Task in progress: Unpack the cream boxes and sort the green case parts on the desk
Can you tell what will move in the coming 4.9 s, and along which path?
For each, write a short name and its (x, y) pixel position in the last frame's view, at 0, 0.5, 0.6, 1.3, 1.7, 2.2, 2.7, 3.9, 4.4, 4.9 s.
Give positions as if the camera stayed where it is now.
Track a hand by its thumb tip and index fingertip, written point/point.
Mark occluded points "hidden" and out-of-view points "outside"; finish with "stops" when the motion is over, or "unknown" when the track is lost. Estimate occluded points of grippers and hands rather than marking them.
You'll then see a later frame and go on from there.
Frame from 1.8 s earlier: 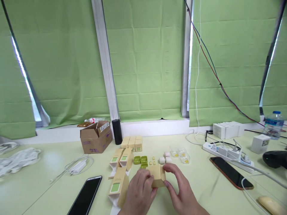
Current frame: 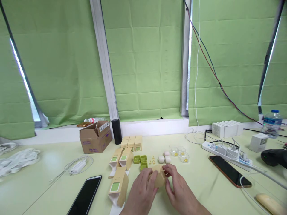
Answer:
cream carton with green label: (157, 176) (158, 177) (158, 177) (158, 175) (159, 176) (158, 175) (156, 175) (155, 173) (151, 167) (147, 163)
green case lid with loop: hidden hidden hidden hidden (159, 176) (156, 173) (155, 173) (165, 172) (171, 167) (165, 178)
clear case cover with yellow sticker: hidden hidden hidden hidden hidden hidden hidden (160, 175) (168, 171) (164, 185)
left hand: (152, 184)/(157, 173) (153, 183)/(157, 173) (152, 183)/(157, 173) (151, 188)/(158, 177) (150, 189)/(158, 167) (150, 186)/(154, 164) (147, 184)/(153, 164) (145, 182)/(152, 165) (144, 176)/(145, 162) (144, 170)/(140, 157)
right hand: (168, 178)/(163, 168) (166, 179)/(163, 166) (166, 178)/(163, 166) (175, 162)/(173, 158) (174, 164)/(171, 158) (171, 178)/(161, 169) (171, 178)/(161, 172) (169, 169)/(169, 173) (174, 162)/(173, 164) (166, 171)/(166, 175)

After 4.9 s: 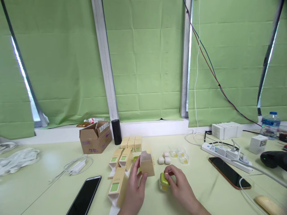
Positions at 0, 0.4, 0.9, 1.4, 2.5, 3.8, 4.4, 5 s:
cream carton with green label: (147, 164) (149, 163) (155, 168) (162, 166) (159, 169) (161, 174) (164, 173) (158, 170)
left hand: (144, 171)/(139, 157) (141, 167)/(142, 159) (147, 170)/(151, 164) (152, 179)/(153, 164) (157, 192)/(154, 167) (162, 196)/(153, 166) (153, 183)/(154, 166) (149, 178)/(148, 177)
right hand: (165, 172)/(165, 176) (165, 176)/(164, 179) (163, 175)/(160, 169) (166, 171)/(162, 168) (162, 174)/(160, 171) (164, 173)/(158, 173) (167, 170)/(162, 170) (162, 183)/(161, 167)

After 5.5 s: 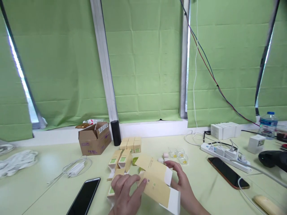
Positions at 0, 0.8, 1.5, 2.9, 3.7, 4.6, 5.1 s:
cream carton with green label: (155, 181) (94, 187) (103, 190) (106, 187) stops
green case lid with loop: (164, 184) (164, 184) (163, 183) (159, 168) (161, 167) (162, 177) (162, 179)
clear case cover with yellow sticker: (164, 191) (164, 191) (163, 191) (159, 175) (164, 172) (168, 177) (167, 176)
pale pink roller: hidden hidden hidden hidden (164, 172) (167, 177) (166, 177)
left hand: (139, 179)/(146, 180) (85, 189)/(81, 186) (98, 191)/(96, 194) (160, 176)/(156, 165) (156, 169)/(157, 172) (154, 179)/(158, 178) (153, 183)/(161, 184)
right hand: (167, 175)/(165, 164) (167, 172)/(165, 165) (164, 174)/(163, 166) (162, 178)/(162, 167) (167, 176)/(161, 167) (174, 183)/(169, 172) (168, 186)/(164, 169)

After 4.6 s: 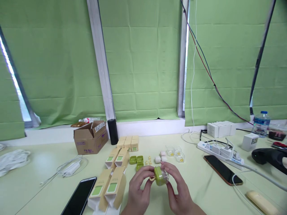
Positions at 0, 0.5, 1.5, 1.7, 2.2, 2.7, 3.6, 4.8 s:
green case lid with loop: (158, 176) (158, 177) (143, 165) (142, 165) (143, 166) (144, 167) (144, 166) (160, 174)
clear case cover with yellow sticker: (165, 175) (163, 174) (163, 168) (171, 155) (175, 157) (173, 158) stops
pale pink roller: (163, 175) (163, 175) (147, 164) (145, 163) (146, 164) (147, 164) (147, 165) (158, 170)
left hand: (151, 177)/(155, 177) (150, 182)/(157, 182) (144, 165)/(141, 164) (144, 167)/(141, 164) (144, 167)/(142, 165) (146, 167)/(143, 165) (145, 167)/(143, 165) (158, 176)/(155, 170)
right hand: (170, 181)/(165, 170) (165, 184)/(160, 167) (164, 173)/(164, 161) (172, 160)/(173, 152) (177, 158)/(173, 160) (180, 161)/(172, 155) (174, 166)/(170, 165) (161, 179)/(161, 166)

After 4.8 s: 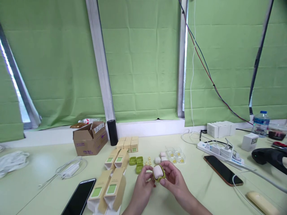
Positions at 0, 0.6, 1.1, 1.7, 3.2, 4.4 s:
pale pink roller: (157, 171) (155, 175) (156, 176) (158, 178) (155, 174) (142, 161)
left hand: (158, 177)/(154, 171) (151, 180)/(157, 168) (156, 182)/(161, 171) (157, 180)/(162, 173) (154, 179)/(156, 168) (138, 162)/(139, 153)
right hand: (160, 180)/(160, 167) (161, 174)/(157, 167) (159, 174)/(153, 166) (160, 175)/(153, 167) (160, 179)/(156, 166) (159, 181)/(156, 169)

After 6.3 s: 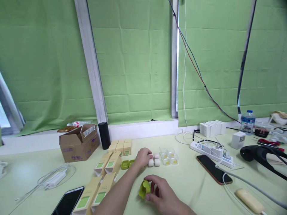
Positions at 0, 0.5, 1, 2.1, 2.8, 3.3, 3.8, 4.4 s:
green case lid with loop: (144, 189) (145, 189) (148, 177) (142, 178) (148, 183) (148, 185) (147, 187) (146, 188)
left hand: (154, 155)/(152, 152) (152, 151)/(150, 148) (136, 170)/(141, 161) (139, 178)/(142, 188) (142, 187)/(141, 174) (141, 190)/(144, 185) (141, 187)/(143, 192) (142, 189)/(143, 196)
right hand: (149, 199)/(144, 184) (149, 198)/(144, 182) (151, 184)/(148, 168) (148, 193)/(145, 179) (148, 193)/(145, 176) (148, 196)/(145, 178) (147, 196)/(143, 179) (145, 198)/(142, 183)

